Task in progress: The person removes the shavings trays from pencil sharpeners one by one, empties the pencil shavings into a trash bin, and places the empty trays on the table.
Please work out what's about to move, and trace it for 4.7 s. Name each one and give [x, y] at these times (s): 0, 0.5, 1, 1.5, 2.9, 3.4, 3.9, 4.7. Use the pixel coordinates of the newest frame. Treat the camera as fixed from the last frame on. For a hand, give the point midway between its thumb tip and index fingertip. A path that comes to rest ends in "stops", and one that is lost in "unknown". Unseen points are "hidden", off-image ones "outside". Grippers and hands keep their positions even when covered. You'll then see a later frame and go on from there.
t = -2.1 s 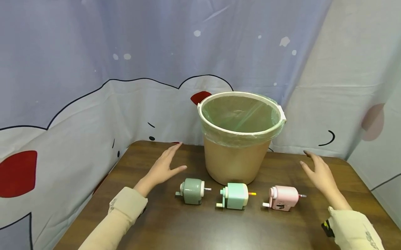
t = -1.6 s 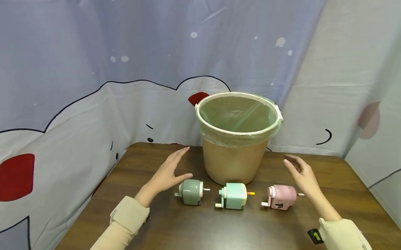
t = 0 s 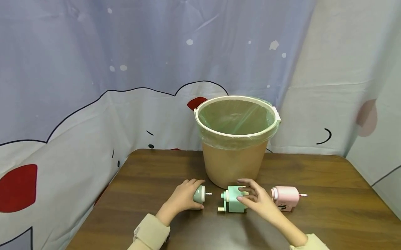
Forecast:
dark green pencil sharpener: [197, 195] [197, 196] [195, 197] [197, 191] [216, 203] [217, 203] [214, 202] [209, 203]
left hand: [202, 192] [199, 194] [197, 194] [199, 190] [218, 204] [219, 203] [216, 202] [210, 203]
right hand: [235, 186] [231, 192] [229, 192] [228, 191] [223, 204] [224, 204] [225, 202] [226, 199]

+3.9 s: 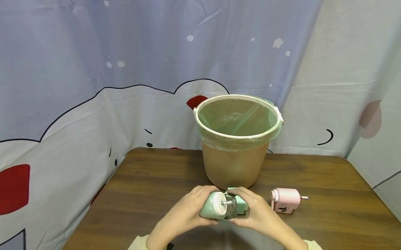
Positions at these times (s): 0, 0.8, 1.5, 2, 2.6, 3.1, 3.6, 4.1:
dark green pencil sharpener: [214, 206] [208, 206] [198, 197] [195, 193] [195, 196] stops
smoky transparent shavings tray: [230, 206] [228, 205] [229, 201] [231, 196] [235, 189] [236, 186] [235, 183] [234, 182]
left hand: [216, 205] [210, 206] [200, 196] [197, 191] [197, 194] [200, 191] [201, 149] [196, 106]
right hand: [225, 205] [226, 202] [231, 196] [234, 191] [238, 186] [240, 184] [239, 181] [238, 180]

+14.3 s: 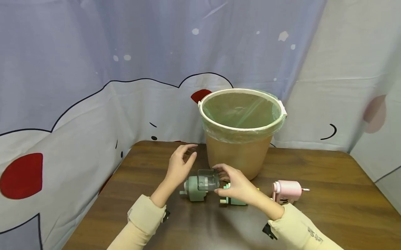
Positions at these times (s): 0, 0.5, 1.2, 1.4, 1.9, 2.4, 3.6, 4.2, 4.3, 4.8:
smoky transparent shavings tray: [208, 180] [201, 192] [197, 210] [197, 210] [194, 215] [197, 217] stops
mint and cream pencil sharpener with yellow pencil: [236, 194] [236, 194] [236, 194] [236, 194] [236, 194] [236, 194] [242, 191] [242, 183] [241, 182] [232, 182]
left hand: [195, 149] [196, 161] [208, 165] [215, 165] [225, 167] [234, 168] [238, 190] [239, 182] [238, 180] [230, 181]
right hand: [211, 178] [205, 190] [201, 208] [201, 207] [196, 210] [207, 210] [252, 193] [258, 179] [259, 178] [246, 182]

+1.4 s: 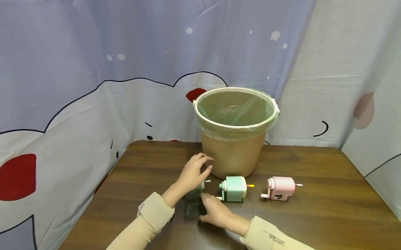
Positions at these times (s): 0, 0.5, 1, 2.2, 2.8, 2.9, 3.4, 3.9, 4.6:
mint and cream pencil sharpener with yellow pencil: [234, 189] [234, 189] [234, 189] [237, 188] [237, 180] [236, 178] [227, 178] [222, 194] [222, 192]
left hand: [211, 163] [221, 165] [229, 166] [234, 187] [235, 180] [234, 177] [226, 178] [221, 193] [222, 193]
right hand: [197, 205] [193, 208] [203, 208] [247, 189] [253, 176] [253, 175] [241, 179] [227, 194] [229, 194]

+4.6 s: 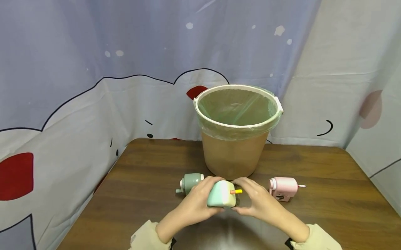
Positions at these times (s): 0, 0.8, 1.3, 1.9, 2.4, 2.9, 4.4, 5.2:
mint and cream pencil sharpener with yellow pencil: [222, 194] [222, 197] [222, 199] [215, 198] [212, 190] [220, 184] hidden [243, 187]
clear green-tinted shavings tray: hidden hidden [237, 200] [237, 200] [242, 195] [252, 189] [248, 183] [240, 134]
left hand: [222, 194] [222, 196] [222, 197] [216, 196] [212, 188] [221, 183] unknown
right hand: [229, 195] [229, 196] [230, 198] [237, 197] [245, 194] [255, 188] [250, 180] [244, 133]

